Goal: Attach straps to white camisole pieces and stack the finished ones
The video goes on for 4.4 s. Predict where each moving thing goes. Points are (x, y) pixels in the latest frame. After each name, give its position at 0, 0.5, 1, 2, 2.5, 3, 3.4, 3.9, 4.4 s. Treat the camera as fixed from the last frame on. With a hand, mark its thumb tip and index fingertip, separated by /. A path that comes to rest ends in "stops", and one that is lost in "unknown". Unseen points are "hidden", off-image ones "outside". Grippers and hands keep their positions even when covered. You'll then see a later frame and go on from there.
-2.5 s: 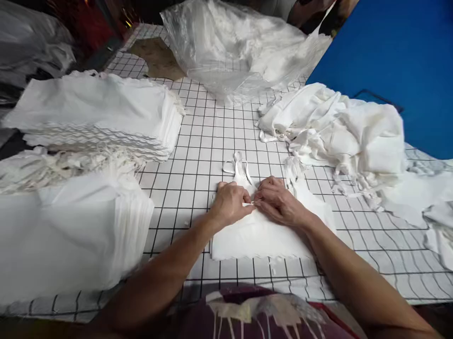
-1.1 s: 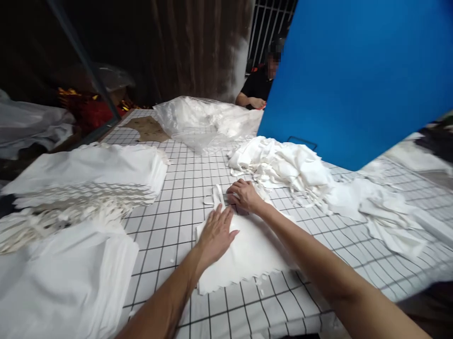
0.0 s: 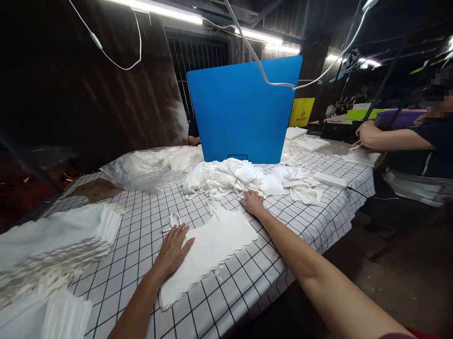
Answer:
white camisole: hidden hidden hidden (247, 183) (270, 217) (241, 255) (235, 260) (261, 287) (264, 291)
left hand: (192, 239)/(190, 228) (230, 219)/(230, 208) (253, 213)/(251, 212) (250, 212)/(238, 196) (254, 219)/(253, 225) (223, 252)/(214, 240) (206, 258)/(205, 243) (247, 242)/(239, 238) (238, 233)/(235, 229)
right hand: (242, 199)/(242, 194) (255, 205)/(257, 215) (245, 197)/(246, 192) (259, 196)/(262, 203) (289, 146)/(276, 155) (261, 237)/(267, 241) (274, 282)/(275, 280) (243, 244)/(242, 245) (245, 238)/(250, 236)

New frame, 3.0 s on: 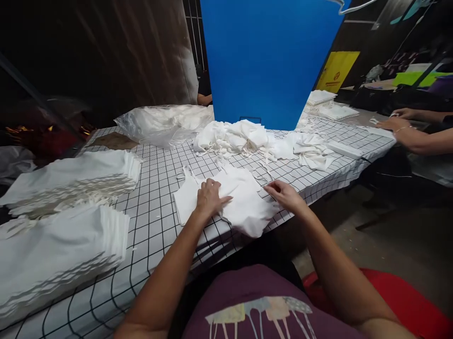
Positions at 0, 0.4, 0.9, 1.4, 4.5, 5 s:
white camisole: (244, 200) (239, 201) (259, 215) (262, 217) (193, 121) (217, 185)
left hand: (228, 196)/(221, 187) (214, 198)/(214, 188) (253, 179)/(246, 180) (246, 173)/(242, 172) (146, 136)/(150, 132) (183, 197)/(180, 194)
right hand: (264, 186)/(268, 191) (270, 217)/(271, 218) (248, 185)/(247, 185) (251, 176)/(257, 176) (234, 111)/(235, 109) (254, 174)/(256, 176)

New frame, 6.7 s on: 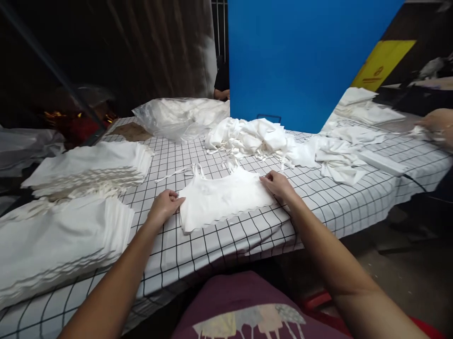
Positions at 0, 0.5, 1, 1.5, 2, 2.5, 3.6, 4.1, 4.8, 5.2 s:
white camisole: (225, 197) (227, 196) (227, 196) (226, 193) (222, 192) (220, 186) (215, 190) (204, 179) (215, 188) (217, 189)
right hand: (261, 178)/(266, 182) (258, 176)/(262, 178) (257, 176)/(262, 179) (256, 175)/(261, 177) (255, 185)/(255, 177) (245, 195)/(242, 184) (228, 161)/(237, 160) (241, 146)/(240, 152) (269, 205)/(267, 195) (274, 221)/(273, 223)

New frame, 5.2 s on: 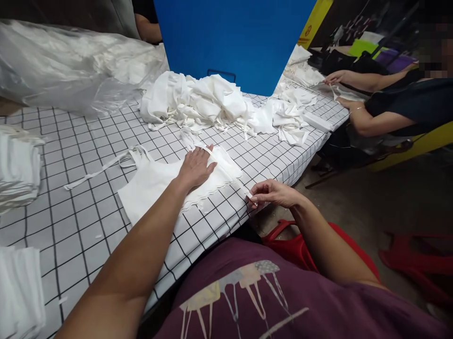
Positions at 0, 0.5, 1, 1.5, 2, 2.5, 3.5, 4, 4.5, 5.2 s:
left hand: (215, 162)/(211, 146) (212, 162)/(209, 147) (203, 161)/(198, 158) (200, 159)/(197, 162) stops
right hand: (251, 199)/(249, 200) (238, 127)/(241, 130) (200, 148)/(202, 147) (200, 151)/(202, 151) (198, 153)/(200, 154) (198, 153)/(198, 149) (193, 150)/(197, 149) (192, 151)/(195, 149) (190, 147)/(195, 144) (177, 106)/(180, 106)

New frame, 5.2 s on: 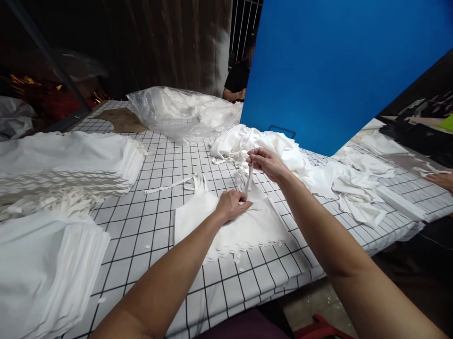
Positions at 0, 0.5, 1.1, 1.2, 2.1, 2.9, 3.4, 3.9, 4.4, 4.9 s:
white camisole: (231, 224) (230, 223) (228, 228) (228, 228) (221, 228) (224, 236) (222, 234) (218, 232) (213, 230) (220, 226)
left hand: (251, 202)/(245, 208) (256, 203)/(250, 187) (245, 208)/(243, 187) (234, 204)/(234, 188) (221, 216)/(224, 204) (218, 216)/(222, 205) (220, 215)/(216, 217) (221, 215)/(222, 199) (190, 180)/(195, 182) (202, 194)/(202, 196)
right hand: (248, 156)/(249, 155) (244, 164)/(245, 161) (247, 207)/(245, 192) (246, 207)/(245, 193) (176, 179)/(176, 181) (206, 200)/(216, 204) (207, 199)/(211, 200) unknown

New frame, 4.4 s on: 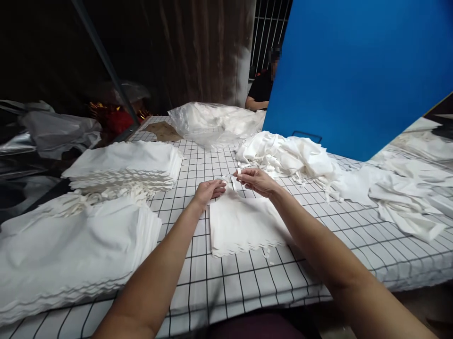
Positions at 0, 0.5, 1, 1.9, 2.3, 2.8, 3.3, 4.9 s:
white camisole: (246, 221) (251, 220) (251, 221) (253, 223) (253, 224) (245, 224) (248, 226) (267, 235)
left hand: (222, 179)/(225, 182) (233, 191)/(232, 194) (230, 196)/(232, 197) (241, 207)/(234, 209) (240, 208)/(236, 209) (241, 205)/(235, 203) (244, 210)/(250, 215) (344, 260)/(319, 267)
right hand: (237, 177)/(239, 179) (230, 184)/(235, 187) (230, 191)/(228, 191) (238, 201)/(238, 202) (241, 202)/(241, 202) (249, 189)/(243, 187) (222, 166)/(232, 167) outside/(298, 323)

